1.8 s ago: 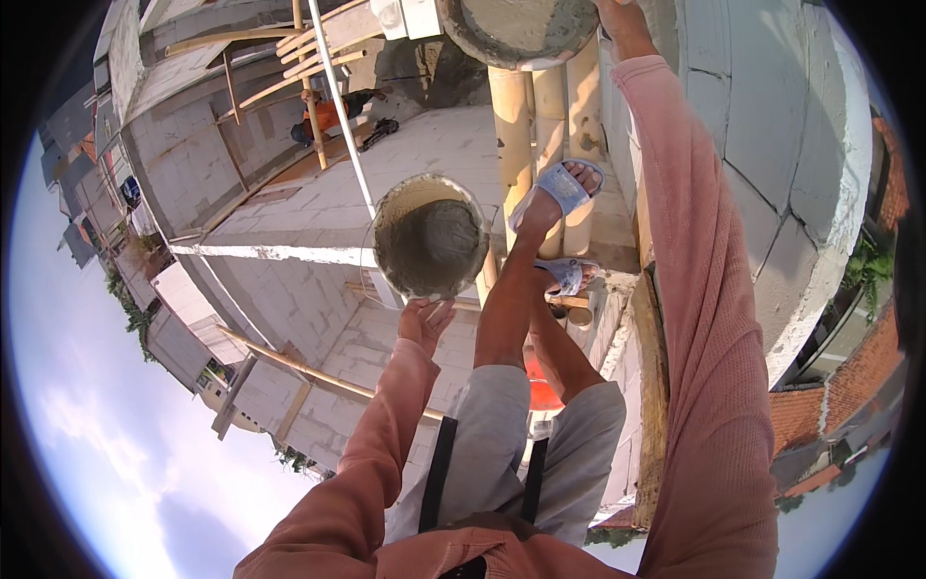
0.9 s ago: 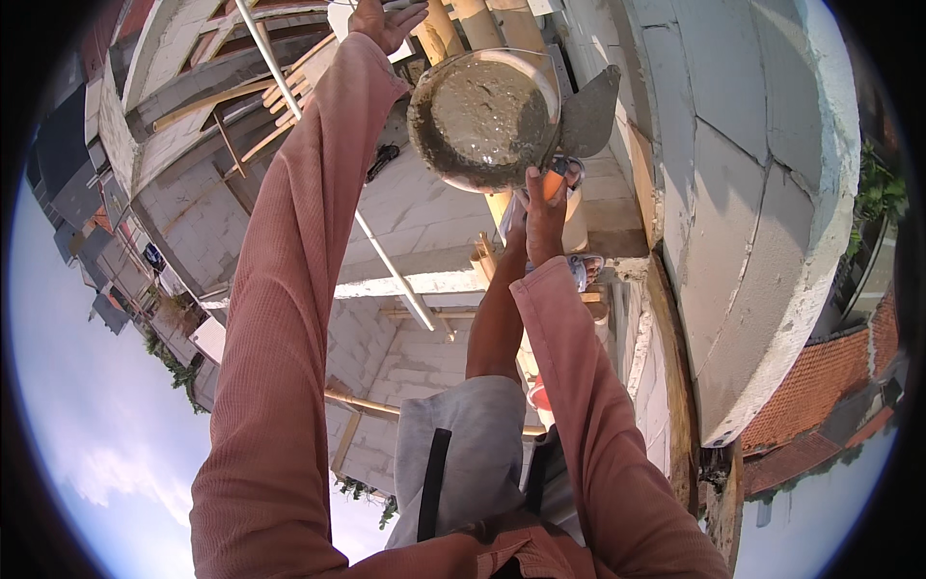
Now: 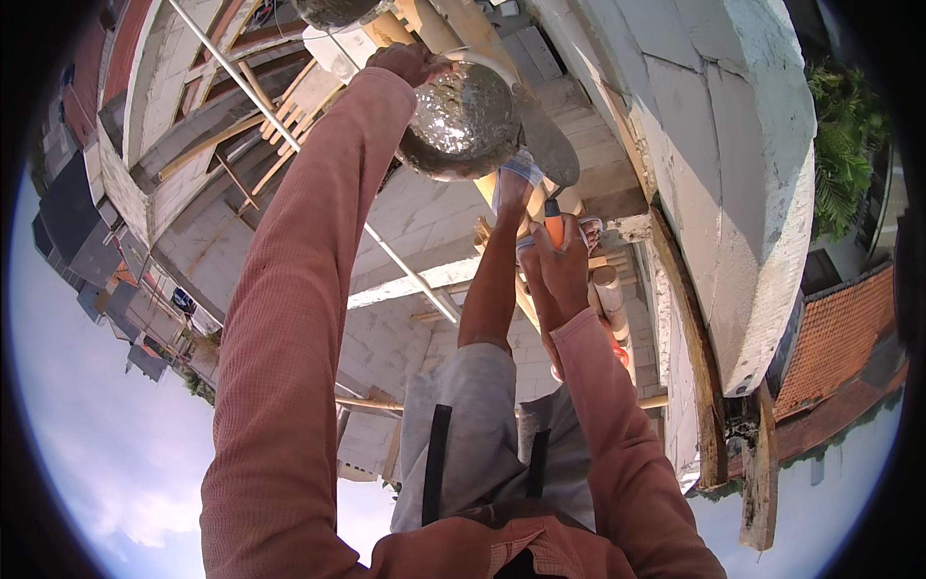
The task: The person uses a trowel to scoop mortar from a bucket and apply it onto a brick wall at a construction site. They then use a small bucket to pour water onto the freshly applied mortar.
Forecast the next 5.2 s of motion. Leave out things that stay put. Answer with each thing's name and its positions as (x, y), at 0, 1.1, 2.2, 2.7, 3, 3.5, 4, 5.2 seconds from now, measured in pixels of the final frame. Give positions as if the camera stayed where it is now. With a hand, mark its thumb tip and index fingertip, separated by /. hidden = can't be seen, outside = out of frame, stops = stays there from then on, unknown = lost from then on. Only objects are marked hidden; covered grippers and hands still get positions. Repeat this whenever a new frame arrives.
white bucket of mortar: (457, 116) (531, 356) (595, 433) (605, 423) (596, 406) (601, 406) (608, 434) (622, 459)
orange-handled trowel: (550, 164) (642, 391) (624, 508) (707, 545) (727, 480) (726, 512) (694, 519) (613, 471)
left hand: (450, 69)/(421, 52) (451, 409)/(450, 380) (507, 468)/(504, 445) (511, 465)/(508, 435) (500, 450)/(498, 422) (507, 452)/(504, 422) (520, 476)/(515, 446) (525, 504)/(516, 467)
right hand: (539, 228)/(544, 226) (646, 438)/(660, 426) (644, 538)/(643, 501) (693, 570)/(692, 557) (710, 503)/(704, 497) (691, 534)/(707, 521) (646, 540)/(672, 523) (620, 496)/(620, 473)

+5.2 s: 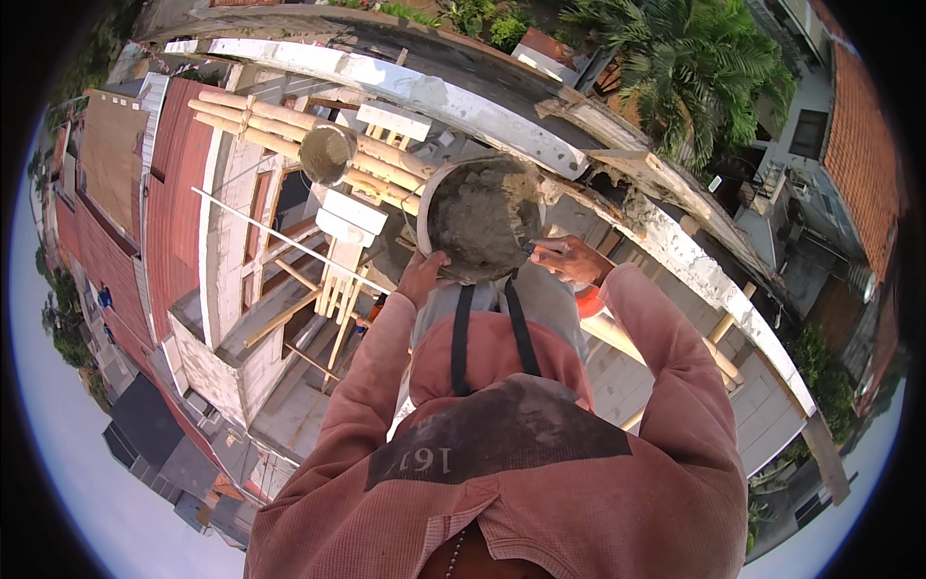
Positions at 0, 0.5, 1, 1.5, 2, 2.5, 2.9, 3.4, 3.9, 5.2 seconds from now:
orange-handled trowel: (502, 237) (550, 240) (653, 217) (653, 203) (645, 220) (533, 191) (514, 213) (493, 231) (576, 238) (642, 213)
right hand: (539, 260)/(529, 250) (600, 267)/(597, 273) (677, 238)/(682, 249) (660, 251)/(665, 243) (657, 269)/(658, 256) (560, 238)/(564, 213) (530, 238)/(536, 221) (523, 252)/(524, 244) (615, 275)/(610, 264) (647, 254)/(650, 236)

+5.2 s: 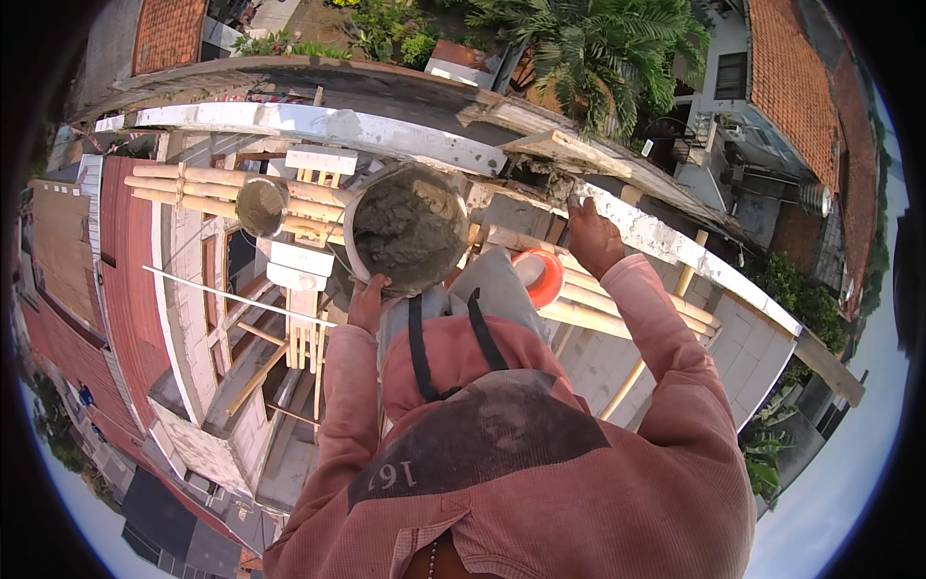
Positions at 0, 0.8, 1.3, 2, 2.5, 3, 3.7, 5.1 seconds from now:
orange-handled trowel: (566, 190) (452, 196) (439, 239) (444, 244) (583, 192) (561, 178) (568, 185) (426, 247)
left hand: (381, 275)/(384, 276) (399, 275)/(394, 270) (396, 286)/(394, 282) (391, 274)/(393, 272) (386, 272)/(389, 270) (384, 271)/(387, 270) (389, 270)/(389, 266) (397, 276)/(400, 273)
right hand: (580, 227)/(579, 210) (486, 236)/(488, 224) (461, 260)/(461, 255) (499, 265)/(492, 254) (618, 207)/(631, 222) (575, 221)/(574, 206) (586, 235)/(589, 213) (459, 267)/(461, 246)

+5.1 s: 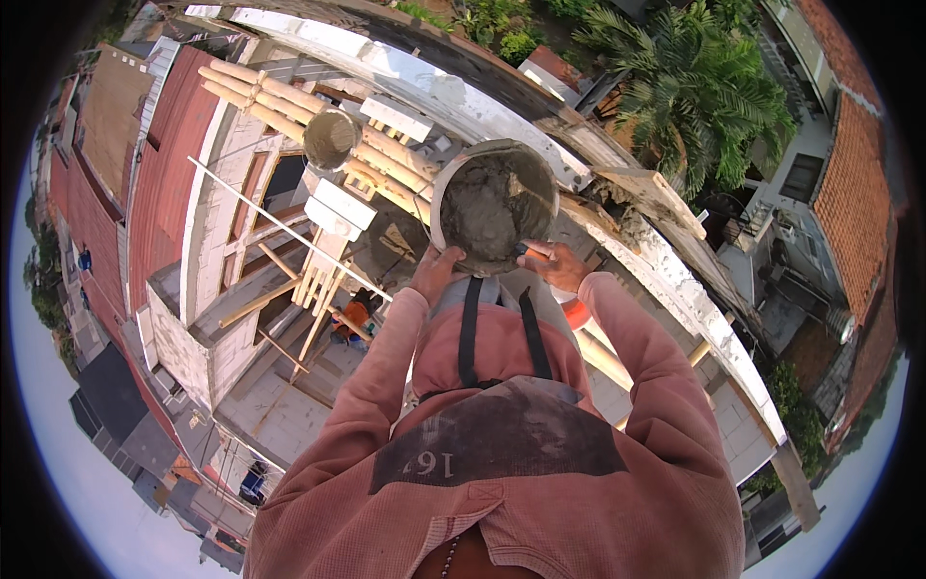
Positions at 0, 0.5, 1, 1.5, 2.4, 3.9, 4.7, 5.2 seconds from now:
orange-handled trowel: (495, 234) (581, 232) (645, 228) (655, 229) (658, 237) (503, 235) (662, 236) (658, 231)
right hand: (522, 264)/(526, 245) (620, 281)/(620, 265) (669, 242)/(676, 257) (669, 251)/(674, 255) (666, 282)/(671, 267) (539, 266)/(536, 247) (694, 265)/(704, 278) (659, 266)/(664, 260)

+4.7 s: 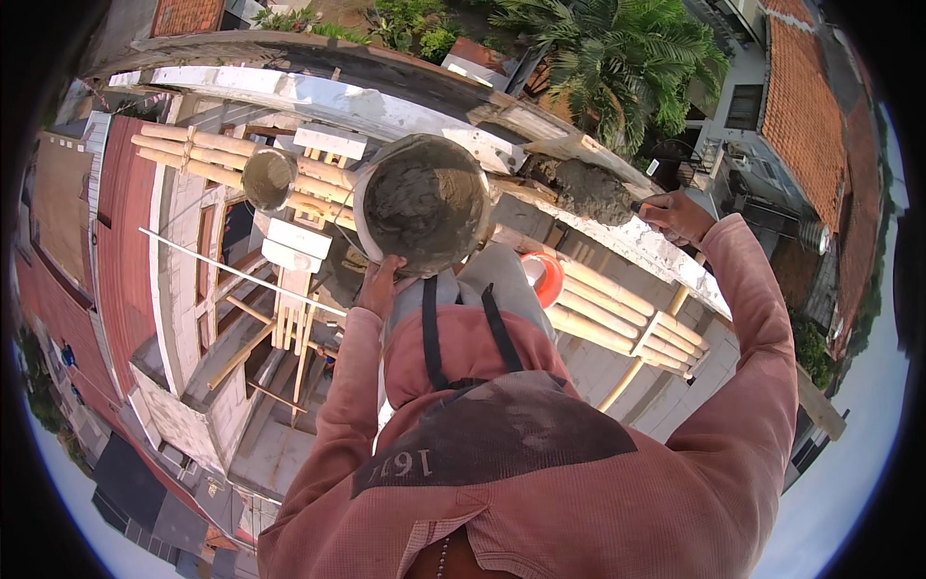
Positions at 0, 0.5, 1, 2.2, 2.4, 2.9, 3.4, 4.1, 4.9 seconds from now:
white bucket of mortar: (422, 204) (417, 203) (420, 207) (440, 207) (439, 212) (450, 212) (441, 200) (422, 201) (431, 206)
orange-handled trowel: (603, 195) (601, 192) (584, 191) (476, 215) (475, 192) (471, 222) (457, 227) (582, 185) (549, 173)
left hand: (393, 257)/(396, 254) (392, 254)/(395, 255) (390, 256)/(390, 255) (415, 259)/(404, 248) (415, 265)/(392, 241) (422, 264)/(406, 239) (414, 255)/(412, 249) (401, 257)/(398, 252) (408, 259)/(402, 252)
right hand: (644, 216)/(657, 226) (609, 226)/(613, 218) (611, 236)/(605, 212) (508, 253)/(498, 232) (507, 226)/(503, 207) (502, 244)/(494, 225) (490, 252)/(489, 233) (608, 224)/(610, 214) (565, 205)/(566, 202)

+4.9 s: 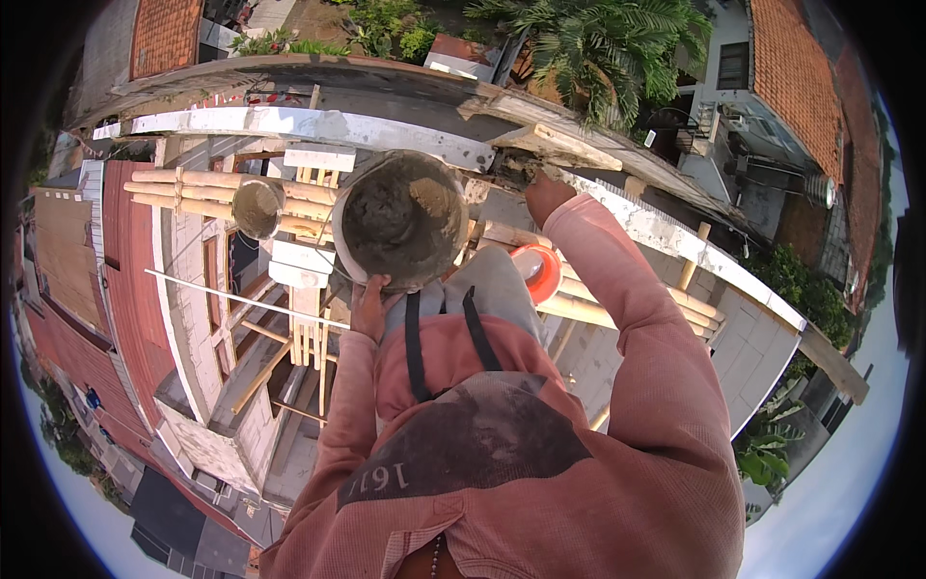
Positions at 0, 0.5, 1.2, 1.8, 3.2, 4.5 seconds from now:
orange-handled trowel: (518, 168) (524, 171) (595, 195) (573, 186) (541, 166) (457, 193)
left hand: (384, 277)/(380, 269) (380, 277)/(379, 272) (380, 284)/(376, 276) (384, 290)/(381, 279) (375, 275)/(381, 274) (358, 248)/(361, 240)
right hand: (539, 198)/(540, 196) (545, 207)/(543, 202) (620, 233)/(617, 212) (600, 219)/(595, 205) (572, 206)/(563, 191) (459, 241)/(470, 223)

